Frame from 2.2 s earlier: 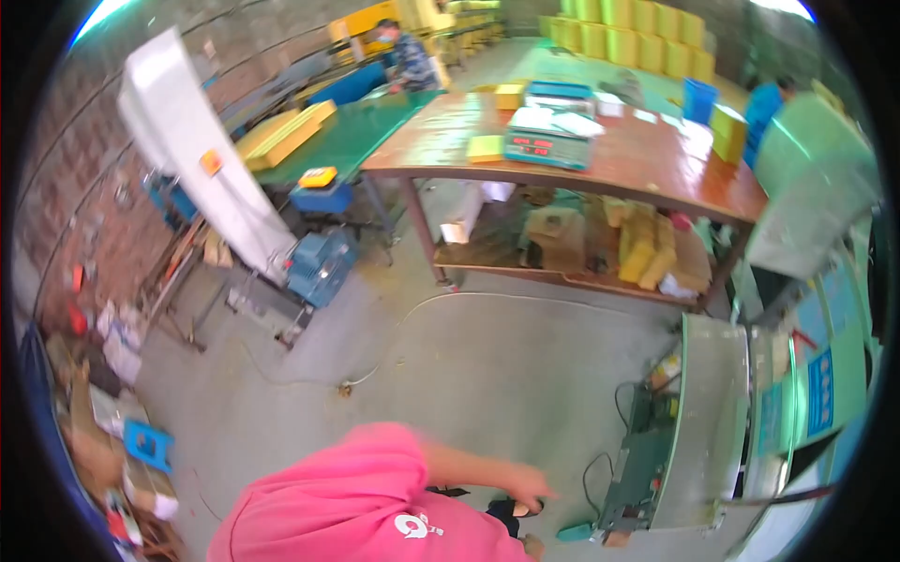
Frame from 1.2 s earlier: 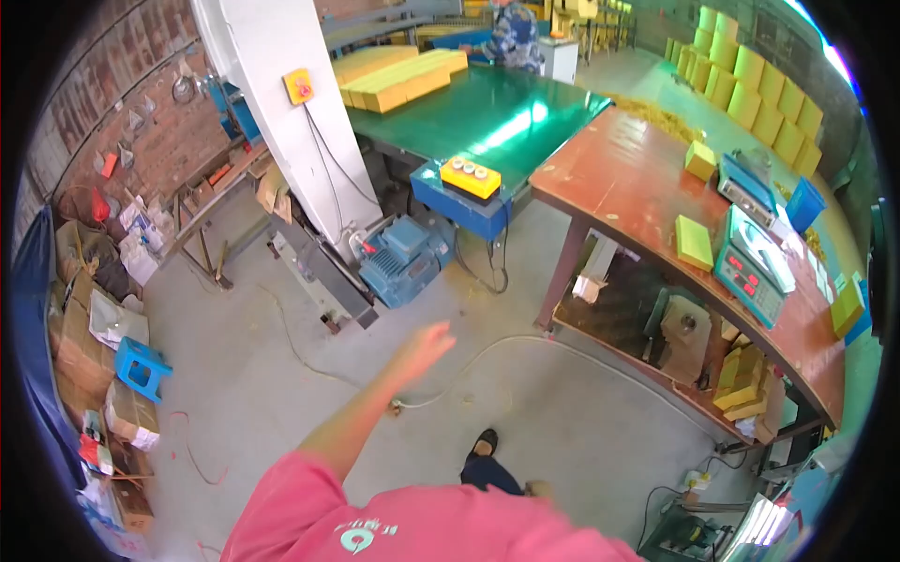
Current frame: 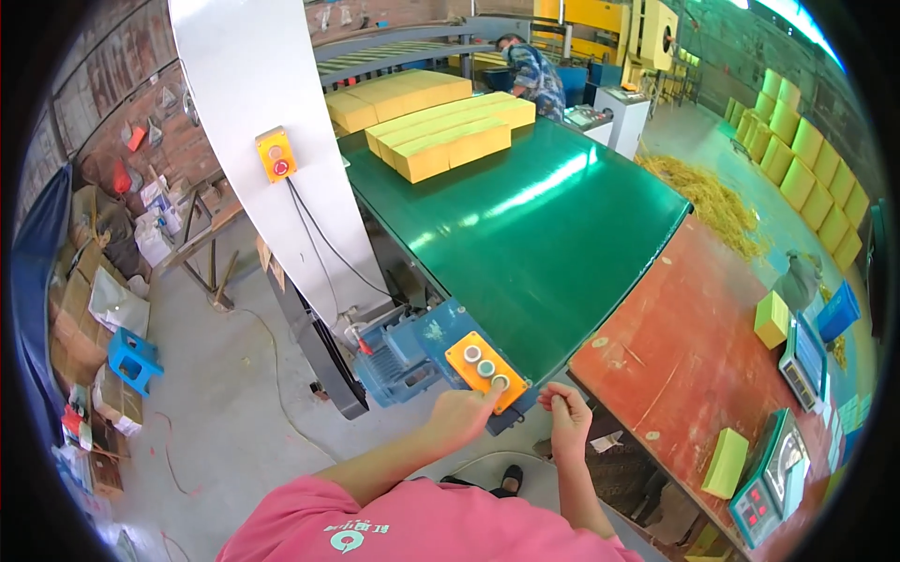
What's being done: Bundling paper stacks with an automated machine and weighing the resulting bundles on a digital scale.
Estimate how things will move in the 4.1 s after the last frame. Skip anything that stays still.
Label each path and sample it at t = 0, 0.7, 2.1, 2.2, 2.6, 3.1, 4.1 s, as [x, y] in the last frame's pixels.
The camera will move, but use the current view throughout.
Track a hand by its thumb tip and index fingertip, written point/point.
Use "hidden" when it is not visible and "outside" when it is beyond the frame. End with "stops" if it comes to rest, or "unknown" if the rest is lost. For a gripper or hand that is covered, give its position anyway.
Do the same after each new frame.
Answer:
right hand: [555, 397]/[548, 387] [620, 427]/[628, 401] [630, 436]/[637, 405] stops

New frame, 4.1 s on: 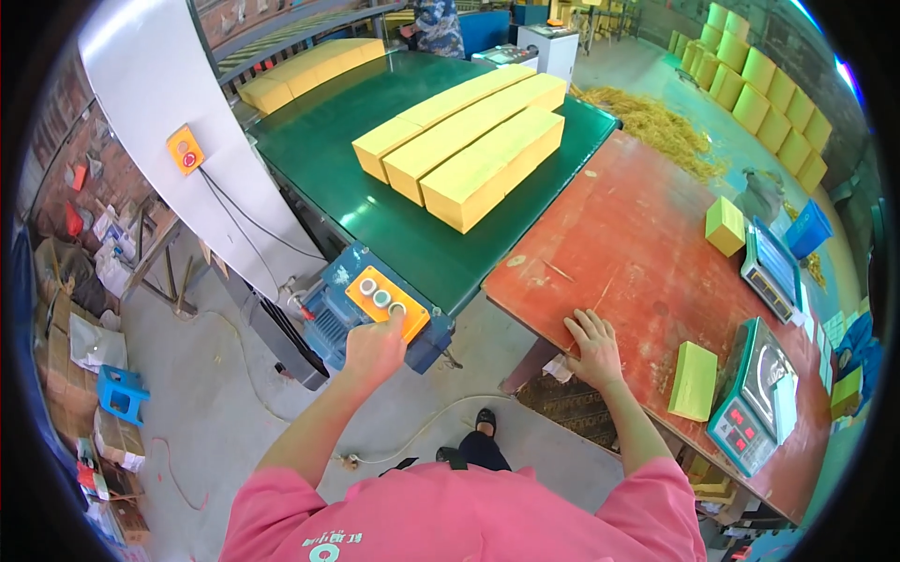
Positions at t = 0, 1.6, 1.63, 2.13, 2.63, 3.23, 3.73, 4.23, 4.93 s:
left hand: [396, 336]/[397, 315] [396, 342]/[396, 314] [396, 342]/[396, 314] [389, 340]/[395, 313] [388, 336]/[393, 310] [372, 338]/[377, 318] [455, 320]/[458, 300] [584, 278]/[593, 256] [496, 132]/[488, 143]
right hand: [570, 354]/[571, 321] [570, 356]/[571, 323] [570, 356]/[571, 324] [568, 355]/[570, 324] [572, 357]/[573, 338] [621, 369]/[624, 348] [608, 369]/[612, 347] [598, 335]/[608, 315] [628, 350]/[639, 329]

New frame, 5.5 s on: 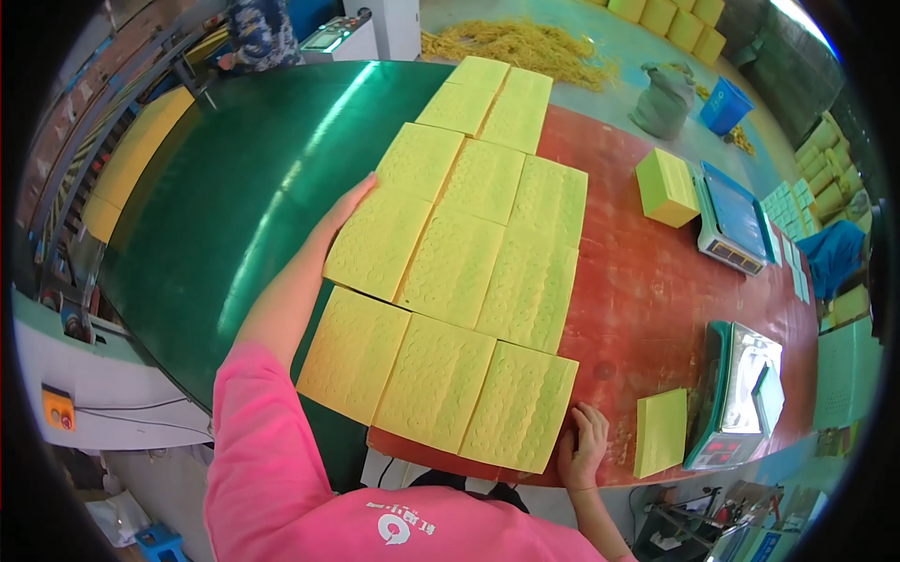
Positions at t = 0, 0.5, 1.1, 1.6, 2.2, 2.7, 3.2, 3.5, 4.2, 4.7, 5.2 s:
thick yellow paper stack: [519, 407] [519, 407] [519, 407] [545, 425] [554, 473] [606, 498] [772, 409] [751, 384] stops
pack of white paper sheets: [768, 399] [768, 399] [768, 399] [768, 399] [768, 399] [768, 399] [768, 399] [768, 399] [761, 420] [779, 442] [764, 420]
left hand: [373, 171]/[396, 185] [382, 183]/[405, 193] [542, 396]/[571, 336] [554, 462]/[549, 408] [563, 511]/[571, 465] [530, 495]/[549, 466] [717, 416]/[728, 399] [708, 400]/[698, 391] [748, 452]/[742, 452] [773, 448]/[780, 437] [767, 430]/[771, 417]
right hand: [574, 432]/[577, 411] [569, 435]/[574, 412] [578, 415]/[588, 394] [581, 384]/[564, 377] [554, 497]/[541, 482] [618, 553]/[632, 519] [768, 464]/[789, 438] [769, 422]/[783, 397] [773, 430]/[769, 437] [774, 456]/[780, 448] [764, 439]/[770, 428]

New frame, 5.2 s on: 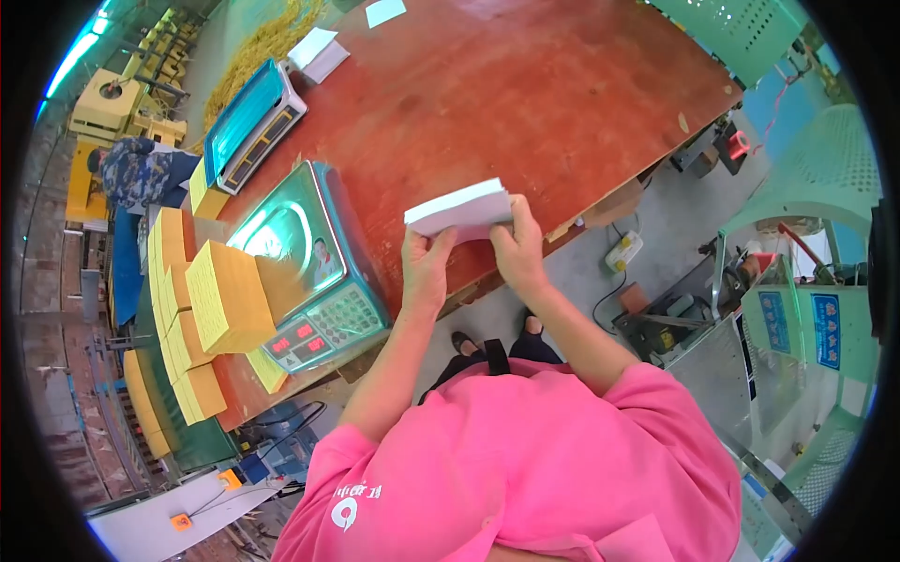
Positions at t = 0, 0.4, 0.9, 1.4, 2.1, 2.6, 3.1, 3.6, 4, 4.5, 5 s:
thick yellow paper stack: [229, 298] [229, 298] [229, 298] [229, 298] [229, 298] [229, 305] [265, 252] [265, 241] stops
pack of white paper sheets: [458, 211] [452, 210] [592, 284] hidden hidden hidden hidden hidden hidden hidden hidden
left hand: [454, 228]/[445, 206] [454, 225]/[446, 198] [528, 225]/[522, 193] [529, 254]/[529, 225] [418, 288]/[378, 249] [195, 315]/[212, 297] [246, 265]/[266, 254] [205, 303]/[189, 301] [191, 313]/[174, 310] [205, 321]/[184, 315] [205, 322]/[185, 314]
right hand: [499, 230]/[494, 207] [495, 230]/[503, 198] [609, 299]/[607, 291] [558, 146]/[560, 146] [561, 309]/[555, 305] [332, 321]/[317, 303] [278, 234]/[281, 215] [272, 289]/[260, 257] [260, 404]/[248, 392] [262, 386]/[254, 382] [267, 387]/[258, 381]

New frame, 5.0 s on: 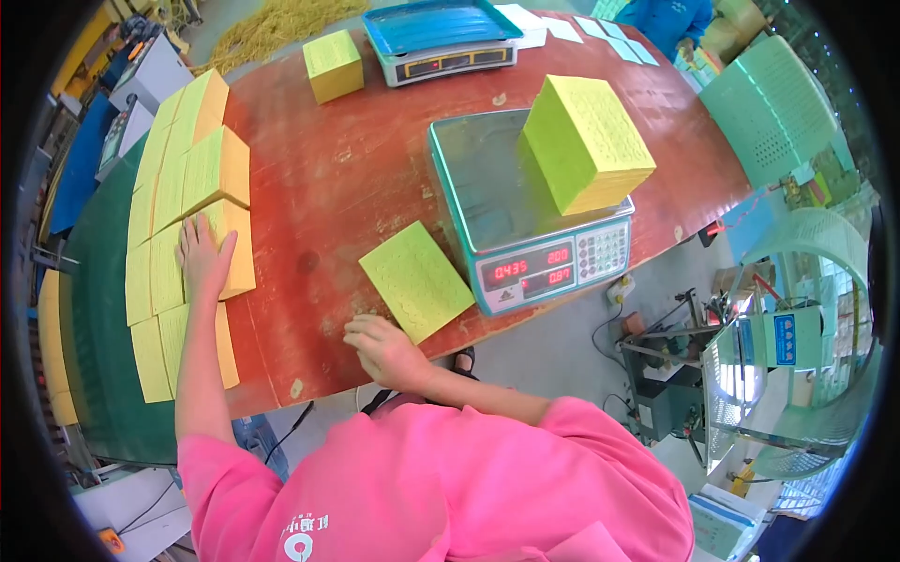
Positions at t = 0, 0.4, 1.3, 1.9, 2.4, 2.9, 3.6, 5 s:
thick yellow paper stack: [221, 250] [218, 250] [280, 307] [304, 388] [304, 392] [453, 276] [610, 87] [554, 82]
left hand: [229, 237]/[196, 215] [232, 241]/[196, 221] [316, 331]/[309, 269] [290, 423]/[284, 403] [304, 414]/[310, 392] [344, 332]/[373, 286] [605, 50]/[566, 57] [416, 151]/[417, 131]
right hand: [364, 350]/[353, 339] [363, 362]/[351, 354] [367, 350]/[352, 342] [318, 360]/[316, 338] [329, 381]/[330, 347] [523, 265]/[488, 227] [626, 92]/[609, 108] [639, 154]/[623, 136]

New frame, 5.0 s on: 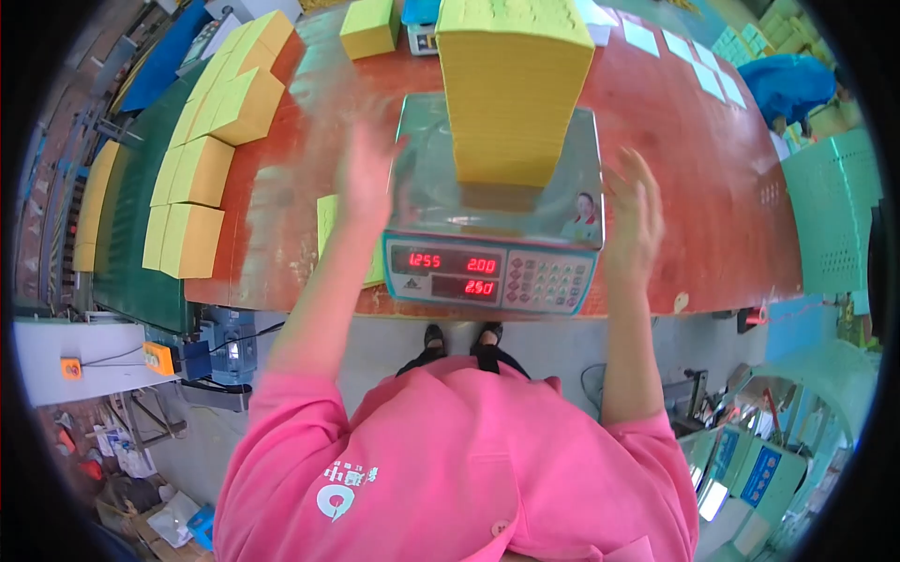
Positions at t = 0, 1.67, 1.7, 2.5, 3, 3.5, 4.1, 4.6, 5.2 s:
thin sheaf of yellow paper: [335, 239] [335, 239] [335, 239] [336, 241] [334, 283] [310, 252] [276, 230] outside outside
left hand: [349, 120]/[379, 100] [355, 281]/[350, 247] [356, 280]/[351, 247] [318, 291]/[317, 274] [333, 329]/[330, 314] [295, 274]/[305, 268] [283, 264]/[276, 249] outside outside
right hand: [638, 182]/[631, 156] [632, 266]/[632, 254] [632, 266]/[632, 254] [648, 273]/[649, 262] [357, 301]/[356, 301] [350, 286]/[353, 284] [341, 278]/[328, 238] outside outside

